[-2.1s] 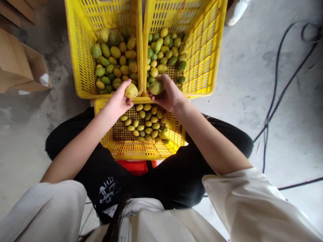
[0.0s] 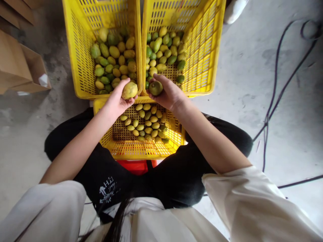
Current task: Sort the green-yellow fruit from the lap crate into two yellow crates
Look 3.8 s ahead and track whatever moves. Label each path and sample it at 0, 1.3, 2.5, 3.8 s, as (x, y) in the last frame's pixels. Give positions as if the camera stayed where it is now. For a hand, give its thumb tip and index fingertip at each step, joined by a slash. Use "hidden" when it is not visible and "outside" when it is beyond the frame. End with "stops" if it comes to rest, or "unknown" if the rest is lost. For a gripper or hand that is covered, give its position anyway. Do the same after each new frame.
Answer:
yellow fruit: (130, 90) (128, 96) (125, 94) hidden
left hand: (130, 77)/(130, 83) (130, 84)/(127, 82) (122, 82)/(126, 82) unknown

